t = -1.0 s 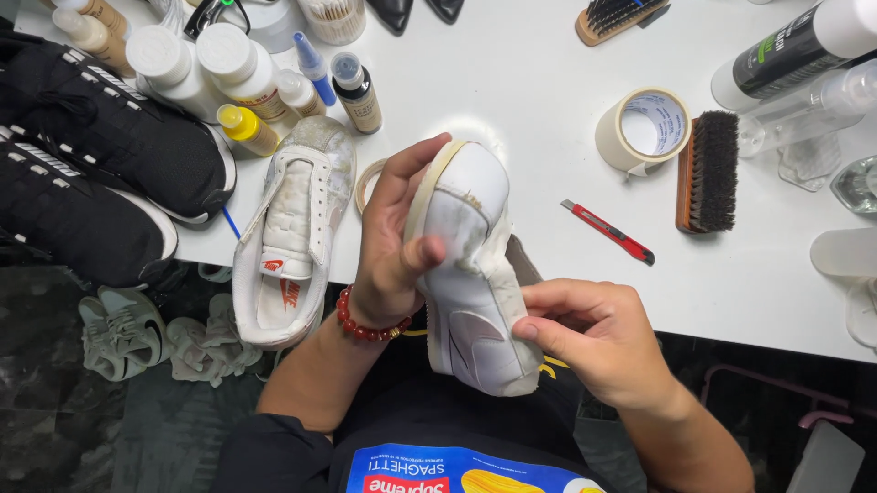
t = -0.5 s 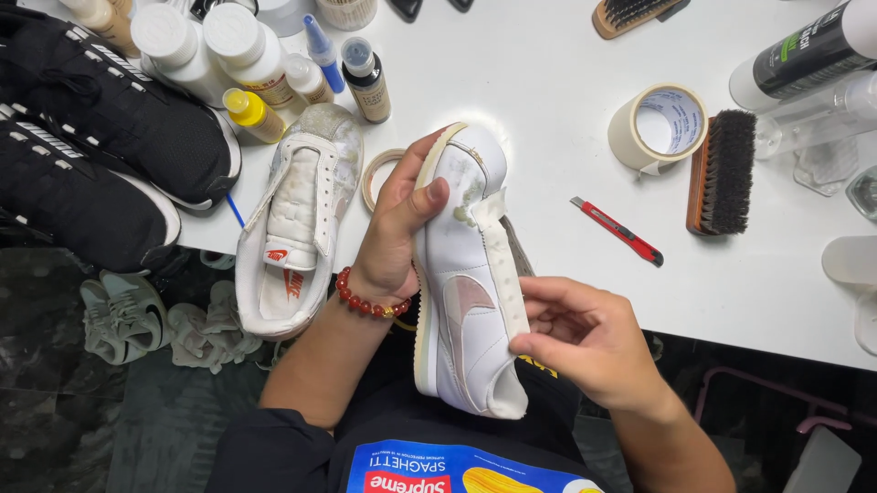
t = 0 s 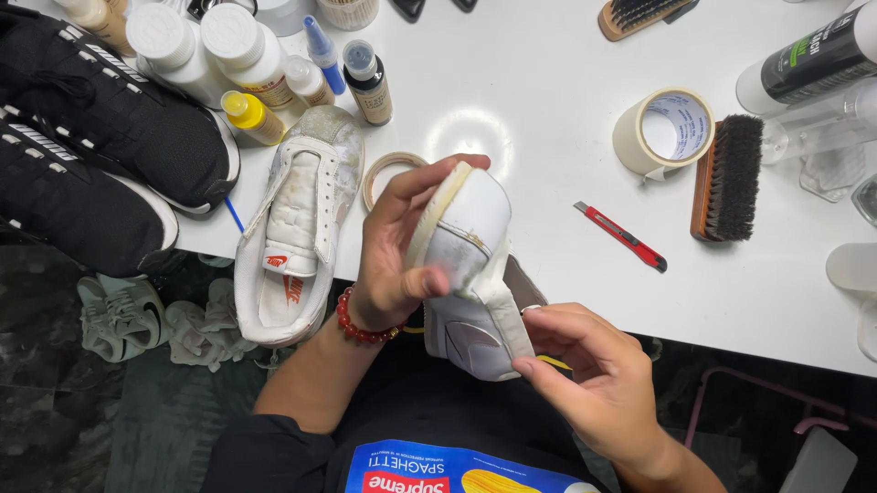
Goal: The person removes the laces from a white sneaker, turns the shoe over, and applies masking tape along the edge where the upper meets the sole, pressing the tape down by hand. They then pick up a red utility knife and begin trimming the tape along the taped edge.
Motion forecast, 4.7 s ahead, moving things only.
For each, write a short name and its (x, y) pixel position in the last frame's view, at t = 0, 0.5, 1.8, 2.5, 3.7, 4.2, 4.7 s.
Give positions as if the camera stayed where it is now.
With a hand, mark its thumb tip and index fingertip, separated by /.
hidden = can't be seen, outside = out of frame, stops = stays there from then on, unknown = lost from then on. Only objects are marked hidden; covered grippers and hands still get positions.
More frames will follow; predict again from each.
white sneaker with taped edge: (470, 271) (491, 302) (492, 297) (486, 328) (491, 332) stops
left hand: (429, 281)/(445, 163) (478, 357)/(469, 232) (480, 339)/(472, 216) (455, 287)/(484, 218) (456, 311)/(491, 228) (457, 312)/(492, 227) (452, 321)/(492, 232)
right hand: (521, 367)/(526, 312) (537, 333)/(511, 324) (522, 314)/(511, 338) (496, 323)/(494, 303) (510, 324)/(522, 300) (513, 325)/(530, 304) (509, 330)/(517, 311)

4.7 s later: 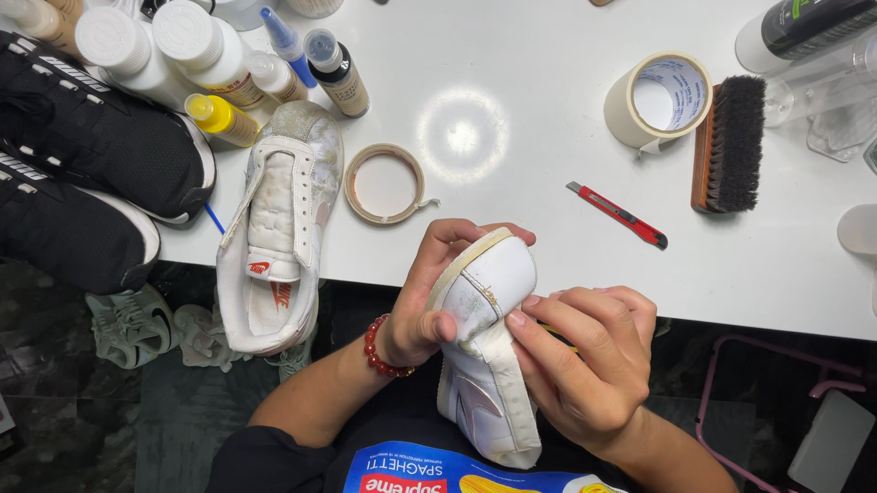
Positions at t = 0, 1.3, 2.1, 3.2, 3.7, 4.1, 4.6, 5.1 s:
white sneaker with taped edge: (486, 342) (489, 343) (487, 337) (483, 323) (452, 314) (511, 266) (488, 289) (488, 307)
red utility knife: (618, 215) (618, 215) (618, 215) (618, 215) (618, 215) (618, 215) (623, 219) (614, 260)
left hand: (443, 331)/(484, 231) (449, 333)/(489, 231) (425, 327)/(477, 231) (422, 310)/(467, 212) (359, 232)/(493, 188) (416, 204)/(437, 158) (475, 260)/(453, 173) (483, 277)/(453, 184)
right hand: (505, 333)/(511, 315) (490, 359)/(497, 341) (509, 336)/(523, 302) (518, 329)/(537, 298) (497, 361)/(506, 312) (545, 301)/(553, 278) (598, 237)/(626, 203) (610, 263)/(609, 248)

